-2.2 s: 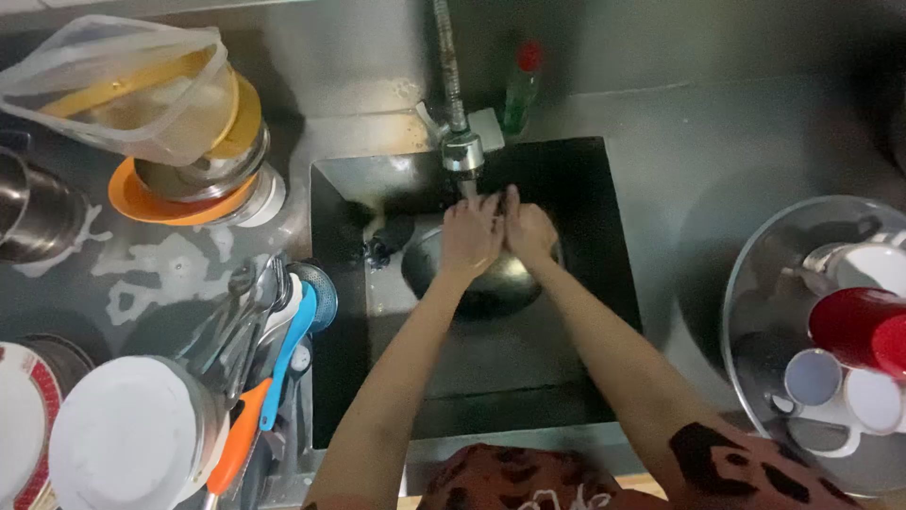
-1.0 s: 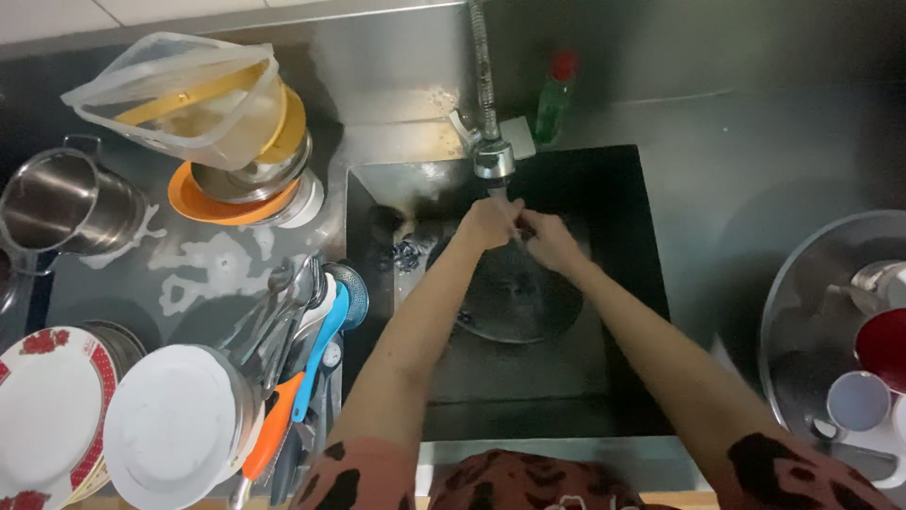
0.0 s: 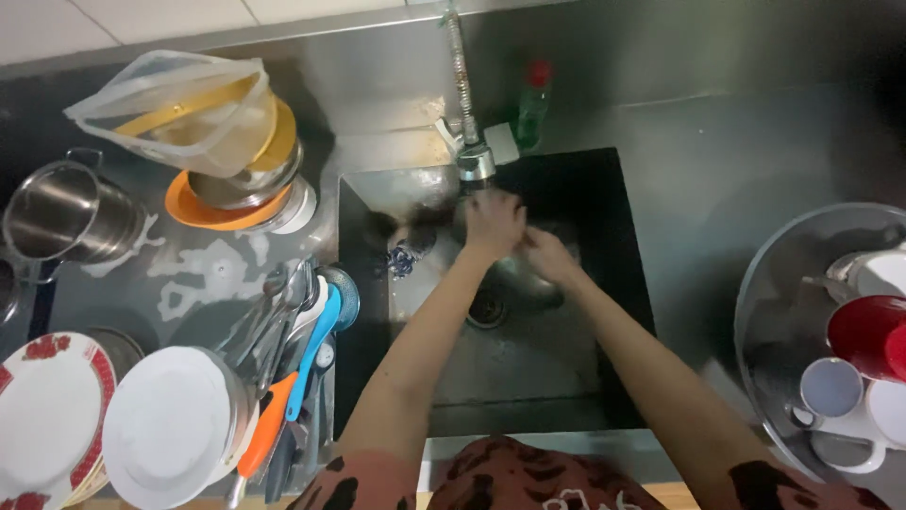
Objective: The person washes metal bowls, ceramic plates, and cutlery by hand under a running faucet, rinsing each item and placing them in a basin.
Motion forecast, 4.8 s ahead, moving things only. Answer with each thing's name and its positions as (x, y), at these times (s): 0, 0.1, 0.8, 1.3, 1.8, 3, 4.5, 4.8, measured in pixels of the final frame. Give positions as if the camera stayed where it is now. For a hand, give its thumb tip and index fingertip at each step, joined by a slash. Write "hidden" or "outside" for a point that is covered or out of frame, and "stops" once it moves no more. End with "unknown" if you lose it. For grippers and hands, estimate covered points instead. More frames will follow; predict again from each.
round metal wok: (512, 258) (511, 255) (495, 271) (497, 258) (497, 261) (505, 258) (483, 255) (465, 277)
left hand: (521, 211)/(512, 203) (521, 215)/(517, 210) (512, 220)/(507, 228) (508, 221)/(503, 216) (510, 219)/(503, 231) (473, 206)/(466, 213) (538, 287)/(533, 255) (518, 229)/(513, 187)
right hand: (513, 242)/(511, 238) (522, 231)/(521, 234) (522, 211)/(520, 240) (519, 206)/(519, 226) (517, 208)/(518, 232) (544, 196)/(539, 198) (546, 261)/(538, 269) (526, 266)/(524, 275)

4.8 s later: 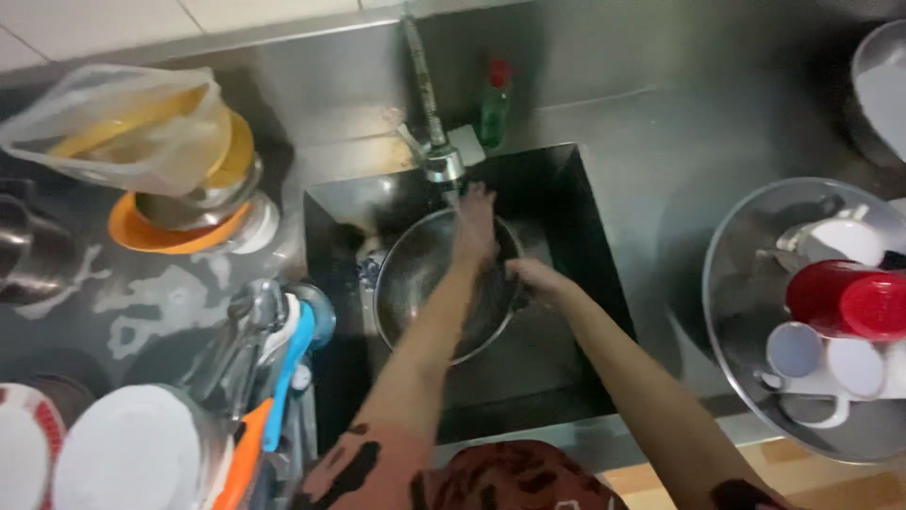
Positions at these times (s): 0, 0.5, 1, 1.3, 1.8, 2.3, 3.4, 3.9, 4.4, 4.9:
round metal wok: (447, 285) (465, 301) (505, 308) (495, 298) (504, 275) (497, 276) (496, 279) (484, 288) (477, 270) (472, 276)
left hand: (497, 232)/(490, 190) (472, 250)/(490, 224) (453, 300)/(443, 300) (494, 294)/(471, 297) (493, 213)/(489, 226) (511, 217)/(501, 238) (481, 233)/(461, 257) (412, 259)/(432, 262) (388, 272)/(403, 263) (495, 292)/(468, 270)
right hand: (508, 270)/(506, 278) (472, 269)/(471, 257) (453, 224)/(454, 228) (466, 243)/(465, 237) (542, 230)/(540, 238) (522, 220)/(522, 234) (559, 229)/(545, 241) (458, 228)/(451, 219) (550, 303)/(528, 259) (534, 285)/(528, 285)

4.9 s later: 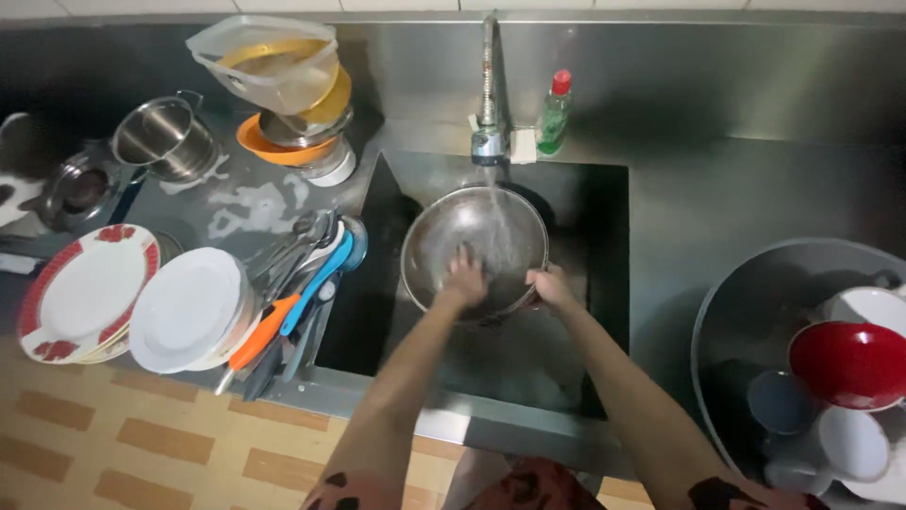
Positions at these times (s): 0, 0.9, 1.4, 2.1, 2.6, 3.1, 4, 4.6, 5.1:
round metal wok: (474, 254) (475, 259) (475, 267) (484, 276) (499, 280) (477, 255) (463, 267) (499, 251) (473, 263)
left hand: (490, 272)/(473, 249) (509, 244)/(503, 223) (474, 228)/(456, 204) (494, 240)/(489, 240) (501, 263)/(489, 261) (458, 214)/(452, 226) (445, 225)/(448, 229) (501, 291)/(481, 260) (495, 233)/(486, 190)
right hand: (527, 276)/(523, 277) (528, 284)/(522, 293) (527, 282)/(524, 290) (509, 244)/(505, 235) (489, 223)/(493, 222) (483, 213)/(474, 219) (510, 256)/(488, 277) (537, 286)/(528, 284) (529, 280)/(532, 286)

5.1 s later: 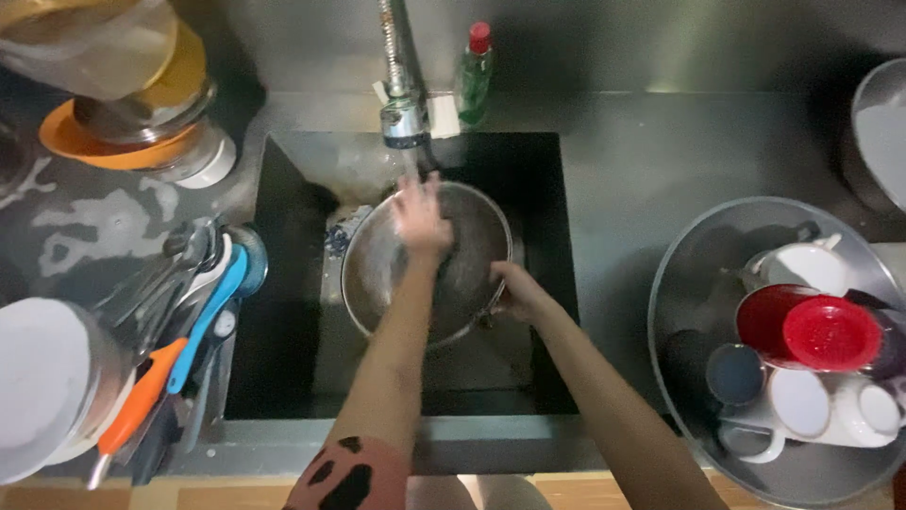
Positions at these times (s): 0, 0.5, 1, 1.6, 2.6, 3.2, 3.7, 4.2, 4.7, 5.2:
round metal wok: (426, 264) (436, 268) (441, 294) (430, 286) (460, 291) (468, 255) (432, 266) (412, 278) (427, 272) (428, 258)
left hand: (447, 224)/(433, 175) (458, 226)/(462, 209) (396, 260)/(392, 260) (392, 251)/(387, 233) (429, 287)/(411, 263) (477, 211)/(465, 213) (417, 200)/(412, 219) (421, 241)/(402, 252) (356, 244)/(368, 242) (341, 202)/(357, 196)
right hand: (492, 276)/(496, 283) (481, 268)/(478, 233) (439, 229)/(426, 211) (407, 235)/(407, 229) (442, 180)/(442, 182) (470, 224)/(467, 224) (418, 209)/(420, 211) (400, 191)/(400, 206) (474, 237)/(462, 230) (493, 312)/(490, 258)

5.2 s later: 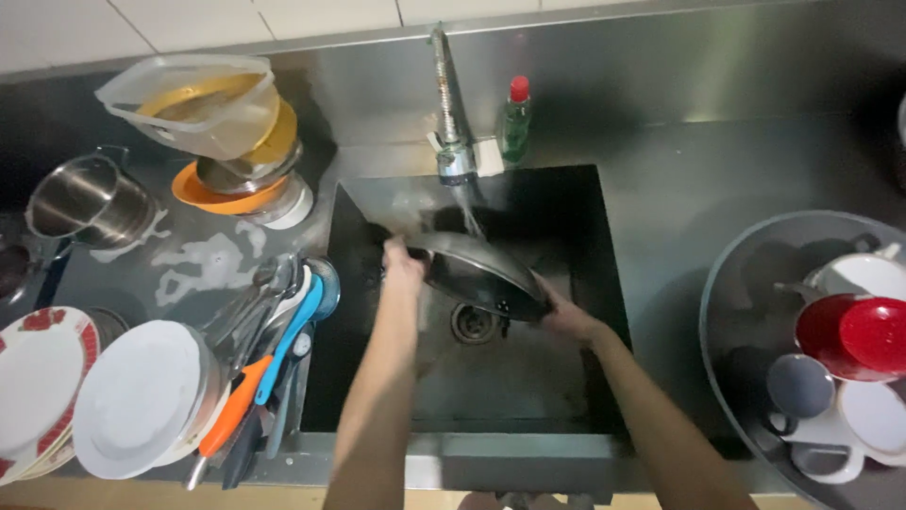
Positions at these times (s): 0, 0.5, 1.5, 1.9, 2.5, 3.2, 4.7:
round metal wok: (473, 275) (480, 268) (498, 278) (454, 289) (479, 294) (481, 284) (473, 280)
left hand: (395, 229)/(409, 223) (489, 297)/(467, 269) (480, 325)/(467, 306) (507, 279)/(498, 240) (485, 256)/(499, 244) (458, 246)/(467, 239) (450, 228)/(446, 206)
right hand: (534, 322)/(530, 273) (527, 294)/(519, 303) (538, 288)/(534, 291) (500, 300)/(496, 313) (529, 300)/(526, 285) (514, 259)/(504, 242) (456, 230)/(458, 225)

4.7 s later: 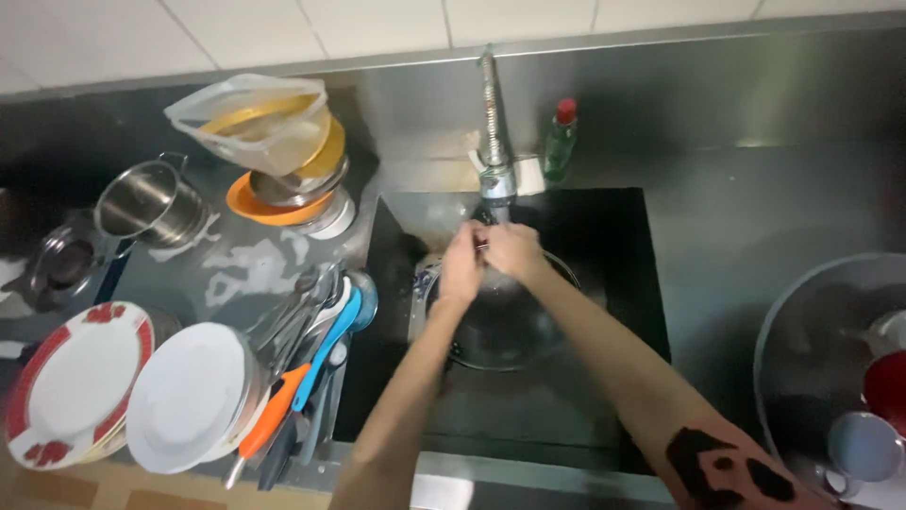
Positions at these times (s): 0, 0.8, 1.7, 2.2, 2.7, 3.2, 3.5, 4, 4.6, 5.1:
round metal wok: (503, 305) (504, 304) (519, 324) (525, 297) (500, 308) (510, 300) (523, 307) (534, 314) (526, 329) (531, 415)
left hand: (481, 251)/(478, 229) (527, 266)/(547, 226) (509, 294)/(504, 298) (532, 257)/(535, 250) (516, 261)/(511, 262) (511, 238)/(512, 243) (502, 282)/(487, 255) (457, 303)/(411, 281) (469, 316)/(463, 304) (439, 324)/(448, 306)
right hand: (487, 253)/(489, 247) (577, 301)/(566, 286) (501, 242)/(528, 226) (526, 271)/(518, 266) (523, 259)/(525, 241) (533, 295)/(546, 256) (589, 305)/(582, 300) (604, 316)/(590, 315) (515, 392)/(520, 337) (516, 433)/(522, 418)

